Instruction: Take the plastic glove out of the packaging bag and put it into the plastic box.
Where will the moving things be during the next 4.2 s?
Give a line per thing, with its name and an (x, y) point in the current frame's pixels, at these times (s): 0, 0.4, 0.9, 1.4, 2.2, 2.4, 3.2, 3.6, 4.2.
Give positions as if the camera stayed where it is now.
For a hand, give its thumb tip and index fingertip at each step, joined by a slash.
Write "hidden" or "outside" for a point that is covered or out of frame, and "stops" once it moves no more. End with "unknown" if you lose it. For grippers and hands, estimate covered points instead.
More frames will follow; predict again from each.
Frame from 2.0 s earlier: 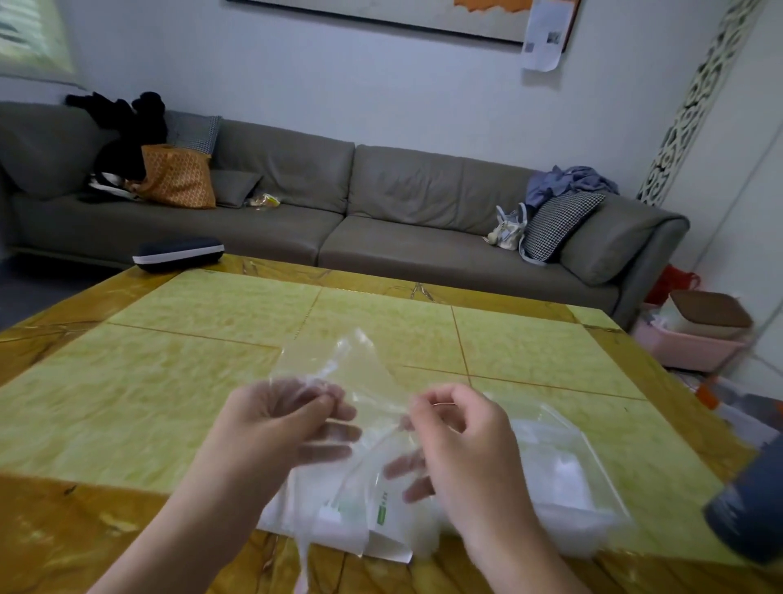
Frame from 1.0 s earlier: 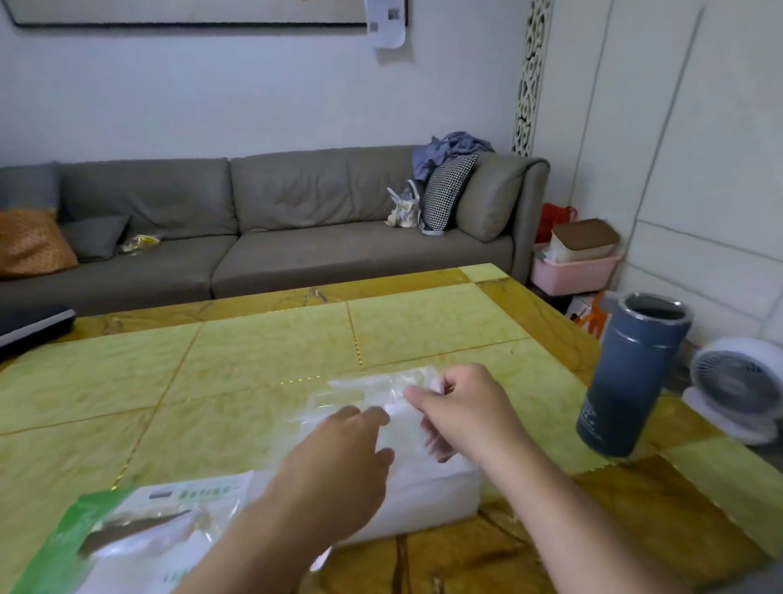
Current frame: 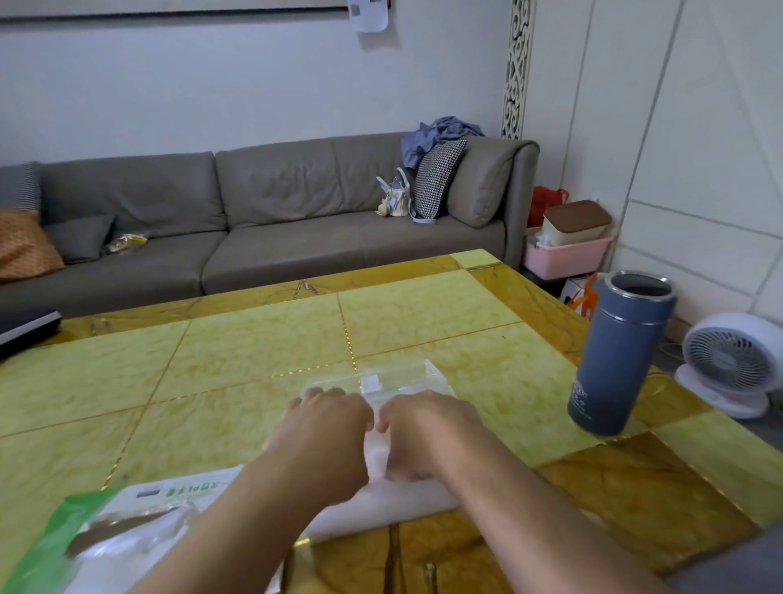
green and white glove packaging bag: (147, 539) (147, 539) (147, 539) (147, 539) outside (107, 593) (118, 570) stops
clear plastic glove: hidden hidden hidden hidden (121, 524) (133, 500) (164, 508) (213, 502) (366, 401)
left hand: (358, 462)/(371, 418) (350, 474)/(348, 449) (345, 461)/(353, 450) (151, 476)/(177, 460) (113, 526)/(110, 518) (106, 518)/(93, 544) (152, 496)/(163, 512) (183, 539)/(206, 540) (361, 430)/(361, 406)
right hand: (398, 461)/(383, 430) (395, 486)/(387, 447) (403, 447)/(363, 425) (298, 428)/(263, 438) (144, 480)/(135, 512) (177, 422)/(163, 464) (167, 449)/(211, 425) (227, 484)/(230, 470) (392, 394)/(407, 411)

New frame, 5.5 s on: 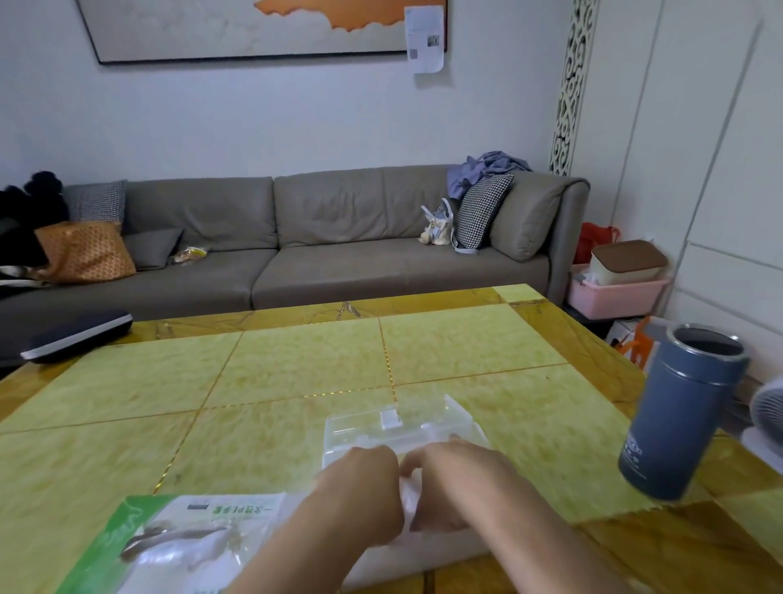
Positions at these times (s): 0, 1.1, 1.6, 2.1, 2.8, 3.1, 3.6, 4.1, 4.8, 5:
green and white glove packaging bag: (184, 551) (184, 551) (184, 551) (184, 551) outside (153, 577) (180, 555) stops
clear plastic glove: (407, 494) (421, 486) (416, 479) hidden hidden hidden hidden hidden hidden hidden
clear plastic glove: hidden hidden hidden hidden (177, 536) (186, 504) (205, 478) (226, 514) (356, 442) (395, 445)
left hand: (389, 510)/(389, 491) (394, 502)/(400, 483) (380, 510)/(392, 472) (199, 523)/(203, 506) (179, 493)/(179, 500) (177, 554)/(160, 535) (132, 445)/(144, 451) (204, 471)/(210, 464) (221, 422)/(227, 406) (410, 457)/(406, 427)
right hand: (415, 526)/(391, 474) (423, 505)/(408, 487) (417, 485)/(394, 455) (309, 457)/(278, 444) (194, 500)/(192, 522) (209, 455)/(196, 494) (275, 443)/(258, 467) (252, 455)/(247, 483) (418, 391)/(414, 410) (442, 412)/(444, 431)

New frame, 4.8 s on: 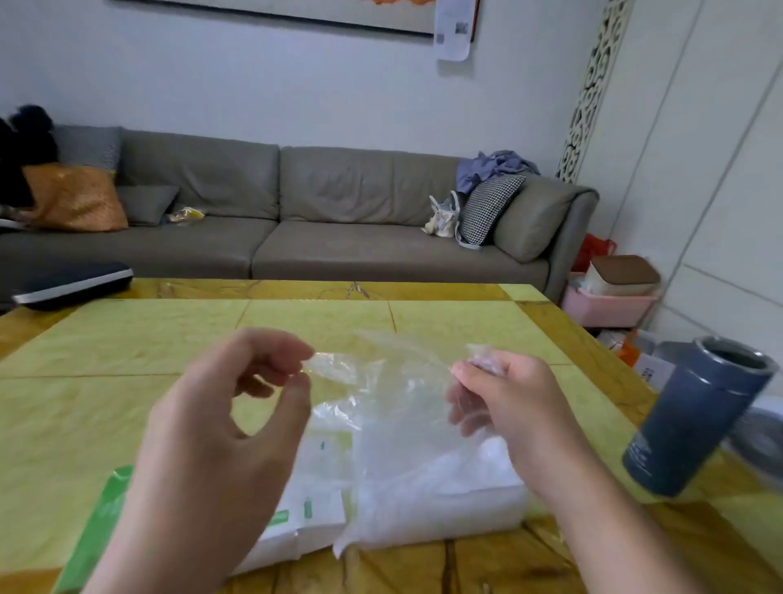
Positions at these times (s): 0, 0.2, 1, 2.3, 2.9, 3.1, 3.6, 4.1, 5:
green and white glove packaging bag: (245, 514) (245, 514) (245, 514) (245, 514) (245, 514) (245, 514) (194, 526) (188, 529) (216, 504)
clear plastic glove: (398, 416) (431, 423) (460, 454) (430, 463) (442, 464) hidden hidden hidden hidden
clear plastic glove: hidden hidden hidden hidden hidden hidden (211, 484) (176, 436) (276, 421)
left hand: (306, 380)/(317, 364) (457, 435)/(450, 406) (459, 500)/(438, 451) (407, 478)/(424, 447) (406, 459)/(426, 450) (367, 431)/(397, 418) (210, 456)/(208, 469) (149, 379)/(184, 397) (255, 431)/(269, 412)
right hand: (462, 373)/(459, 390) (479, 396)/(481, 414) (501, 422)/(499, 402) (444, 485)/(450, 457) (475, 463)/(463, 458) (466, 441)/(457, 449) (235, 508)/(220, 476) (231, 494)/(241, 471) (336, 370)/(341, 384)

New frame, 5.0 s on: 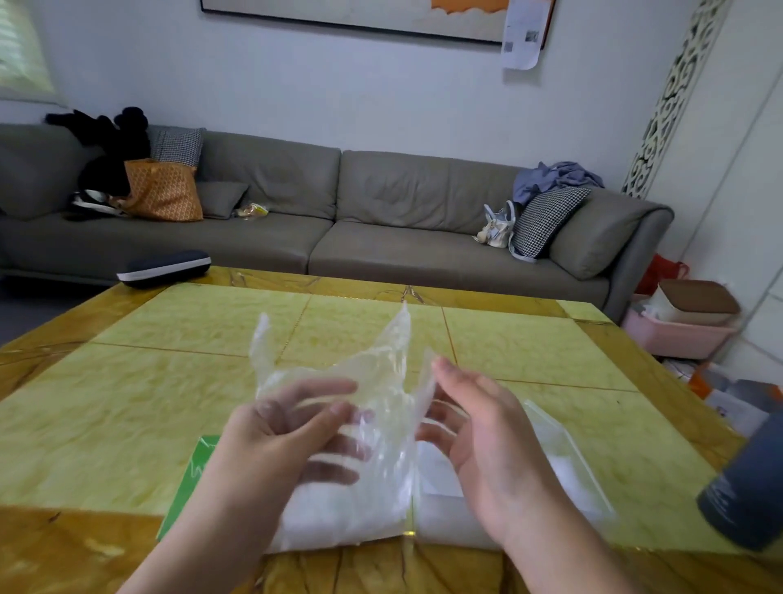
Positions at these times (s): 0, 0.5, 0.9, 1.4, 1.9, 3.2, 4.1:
clear plastic glove: (361, 410) (442, 397) (511, 446) (528, 466) (507, 474) (508, 483) hidden
left hand: (345, 418)/(356, 402) (378, 403)/(390, 377) (500, 423)/(527, 409) (513, 503)/(515, 467) (506, 499)/(509, 463) (479, 470)/(471, 467) (281, 454)/(292, 462)
right hand: (421, 369)/(417, 383) (498, 394)/(495, 406) (542, 411)/(538, 423) (568, 433)/(574, 424) (528, 481)/(517, 447) (514, 501)/(490, 451) (345, 523)/(306, 495)

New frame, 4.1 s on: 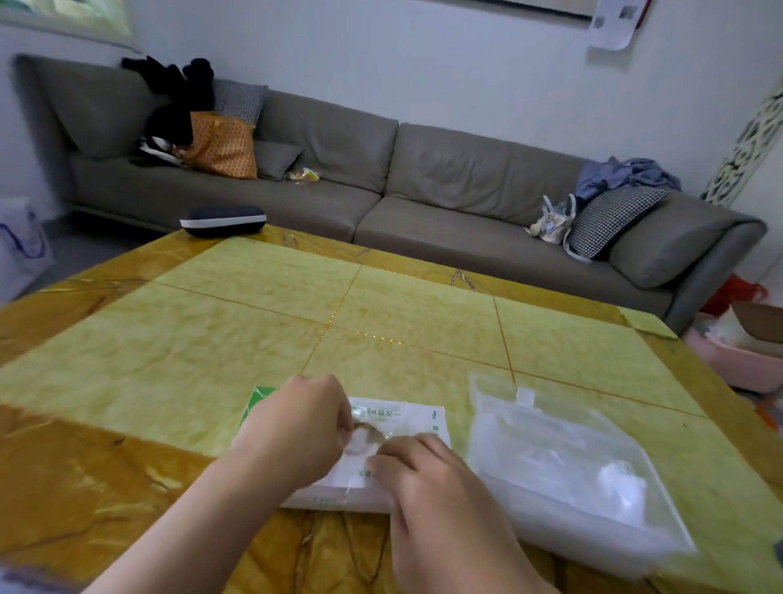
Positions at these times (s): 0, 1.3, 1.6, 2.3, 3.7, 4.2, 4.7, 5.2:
green and white glove packaging bag: (343, 456) (343, 462) (340, 462) (364, 461) stops
clear plastic glove: (358, 435) (351, 378) (338, 344) (407, 345) (591, 448) (595, 479) (579, 493) (561, 485)
left hand: (337, 420)/(346, 430) (329, 313)/(343, 350) (308, 327)/(338, 333) (360, 338)/(387, 330) (599, 416)/(628, 420) (586, 502)/(569, 472) (565, 501)/(549, 479) (517, 484)/(521, 446)
right hand: (399, 501)/(360, 466) (392, 497)/(365, 463) (391, 493)/(363, 461) (501, 364)/(403, 389) (624, 434)/(618, 452) (663, 464)/(676, 469) (615, 478)/(623, 492) (577, 522)/(608, 512)

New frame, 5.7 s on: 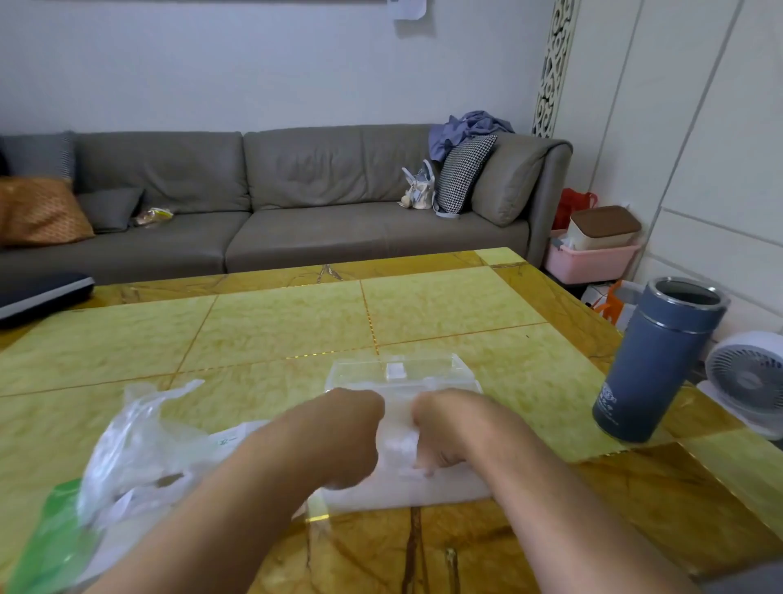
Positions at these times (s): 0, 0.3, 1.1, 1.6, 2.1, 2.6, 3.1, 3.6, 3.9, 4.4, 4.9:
clear plastic glove: (141, 447) (141, 447) (133, 433) (136, 444) (291, 463) (274, 417) (284, 420) (344, 384) (409, 402) (417, 425) (406, 436)
left hand: (356, 434)/(375, 419) (370, 446)/(345, 491) (82, 423)/(89, 426) (63, 396)/(83, 398) (228, 460)/(243, 441) (160, 402)/(201, 413) (150, 398)/(172, 402) (211, 411)/(222, 386) (377, 399)/(396, 386) (432, 457)/(412, 432) (400, 420)/(408, 393)
right hand: (423, 472)/(431, 444) (433, 440)/(434, 438) (207, 528)/(162, 504) (169, 509)/(151, 465) (298, 372)/(311, 409) (291, 432)/(312, 423) (308, 427)/(330, 409) (426, 352)/(421, 350) (448, 362)/(442, 365) (450, 380)/(427, 372) (421, 438)/(402, 396)

